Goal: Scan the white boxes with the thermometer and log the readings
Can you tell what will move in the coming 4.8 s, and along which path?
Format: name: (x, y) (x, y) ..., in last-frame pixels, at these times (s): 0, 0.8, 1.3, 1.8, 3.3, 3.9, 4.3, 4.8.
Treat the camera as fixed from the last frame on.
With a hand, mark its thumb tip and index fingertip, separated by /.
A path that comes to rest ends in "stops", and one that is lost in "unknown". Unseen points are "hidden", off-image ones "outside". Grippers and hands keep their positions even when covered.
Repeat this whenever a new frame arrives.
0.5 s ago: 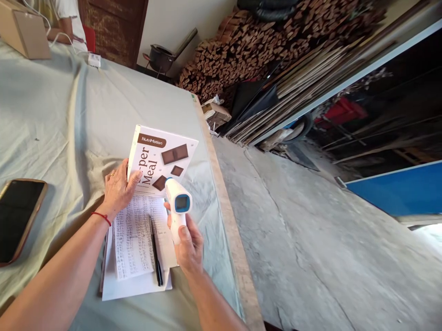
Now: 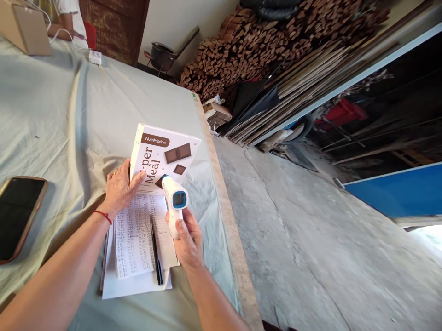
white NutriMotion Super Meal box: (162, 160) (163, 158) (161, 157) (162, 157) (163, 157) (162, 157) (159, 154) (164, 147)
black pen: (156, 251) (156, 251) (156, 251) (156, 251) (156, 251) (156, 251) (156, 251) (168, 253)
left hand: (145, 170)/(138, 165) (153, 181)/(141, 165) (152, 181)/(140, 166) (153, 181)/(140, 167) (153, 181)/(140, 167) (150, 180)/(137, 163) (141, 180)/(132, 153) (146, 184)/(134, 151)
right hand: (178, 220)/(173, 205) (177, 222)/(173, 204) (177, 221)/(173, 205) (176, 221)/(173, 206) (174, 222)/(171, 210) (176, 221)/(175, 208) (176, 215)/(180, 207) (169, 234)/(161, 223)

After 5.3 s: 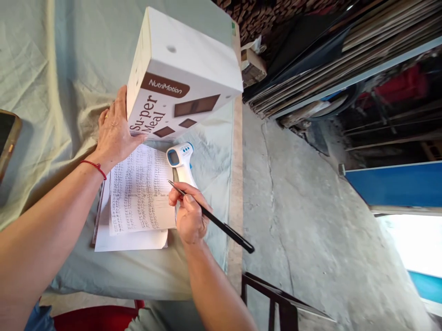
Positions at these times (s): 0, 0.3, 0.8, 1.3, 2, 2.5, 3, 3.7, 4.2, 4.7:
black pen: (211, 217) (206, 205) (200, 207) (205, 205) (205, 205) (199, 203) (201, 214) stops
right hand: (185, 193)/(170, 186) (167, 196)/(169, 198) (165, 197)/(167, 203) (169, 196)/(170, 201) (170, 197)/(171, 202) (165, 196)/(167, 201) (167, 198)/(167, 203) stops

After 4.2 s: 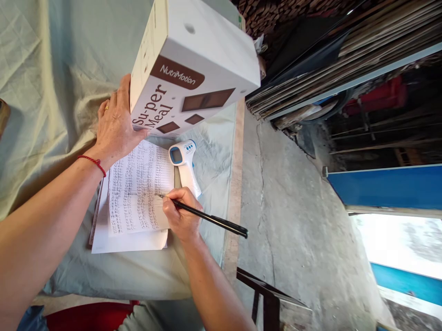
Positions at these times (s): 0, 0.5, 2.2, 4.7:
white and blue infrared thermometer: (185, 163) (185, 163) (185, 163) (211, 157)
black pen: (204, 214) (206, 216) (188, 222) (164, 208)
left hand: (154, 130)/(138, 71) (150, 132)/(138, 71) (154, 112)/(136, 78) unknown
right hand: (167, 198)/(168, 202) (168, 199)/(170, 204) (176, 195)/(173, 184) (198, 167)/(201, 165)

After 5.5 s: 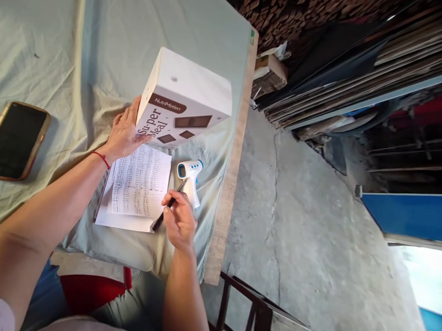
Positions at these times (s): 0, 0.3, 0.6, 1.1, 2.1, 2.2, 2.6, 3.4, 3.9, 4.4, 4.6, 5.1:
white NutriMotion Super Meal box: (182, 103) (182, 101) (183, 102) (183, 103) (183, 102) (184, 102) (184, 101) (183, 101) (183, 97) (174, 107) (172, 109) (180, 114)
white and blue infrared thermometer: (190, 179) (190, 179) (190, 179) (190, 179) (190, 179) (190, 179) (190, 179) (190, 179) (190, 179) (188, 174) (206, 172) (186, 169)
black pen: (168, 208) (194, 229) (180, 216) (180, 214) (182, 215) (180, 215) (182, 215) (184, 215) (187, 222) (147, 197) stops
left hand: (158, 139)/(147, 98) (157, 139)/(149, 101) (157, 139)/(149, 101) (158, 140)/(150, 104) (160, 138)/(150, 99) (160, 138)/(150, 100) (158, 140)/(150, 101) (156, 139)/(148, 100) (157, 131)/(146, 100) (155, 127)/(148, 110) (156, 128)/(149, 111) (160, 139)/(155, 110)
right hand: (169, 208)/(170, 189) (182, 207)/(177, 195) (163, 199)/(160, 196) (159, 197)/(157, 198) (160, 198)/(159, 199) (161, 198)/(159, 199) (162, 197)/(160, 199) (165, 198)/(162, 200) (170, 198)/(166, 198) (178, 184)/(192, 176) (191, 183)/(190, 177) (176, 180)/(166, 180)

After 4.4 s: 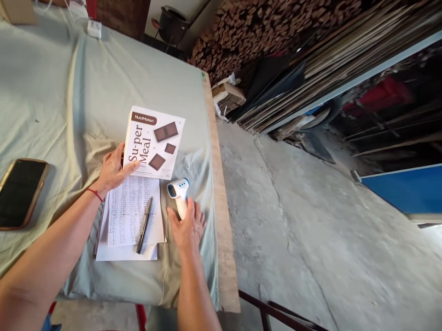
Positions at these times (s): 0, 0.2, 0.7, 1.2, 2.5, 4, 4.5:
white NutriMotion Super Meal box: (153, 144) (152, 146) (159, 149) (160, 149) (158, 141) (164, 142) (164, 142)
white and blue infrared thermometer: (180, 196) (194, 192) (172, 194) (172, 194) (187, 199) (186, 205) (186, 205)
black pen: (145, 225) (145, 225) (145, 225) (145, 225) (145, 225) (182, 241) (185, 241)
left hand: (141, 162)/(134, 148) (142, 163)/(135, 149) (147, 171)/(140, 148) (147, 171)/(141, 150) (145, 169)/(134, 142) (148, 176)/(139, 145) (148, 176)/(139, 143)
right hand: (173, 207)/(185, 197) (184, 204)/(183, 199) (166, 205)/(160, 205) (165, 204)/(159, 206) (180, 206)/(192, 200) (158, 226)/(158, 229) (160, 226)/(160, 228)

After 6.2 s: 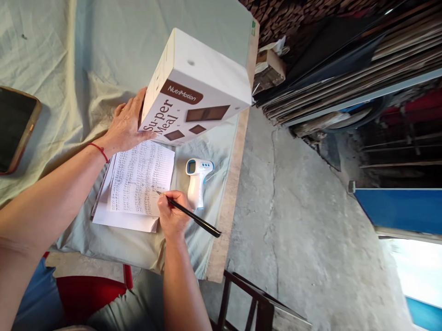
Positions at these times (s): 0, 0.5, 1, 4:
white NutriMotion Super Meal box: (192, 92) (192, 91) (192, 91) (183, 98)
white and blue infrared thermometer: (198, 178) (198, 178) (198, 178) (182, 160)
black pen: (190, 214) (189, 214) (190, 214) (155, 196)
left hand: (160, 139)/(157, 92) (159, 139)/(157, 93) (158, 139)/(155, 95) (160, 125)/(156, 99)
right hand: (163, 194)/(163, 198) (163, 195)/(163, 199) (164, 195)/(163, 199) (182, 176)/(185, 161)

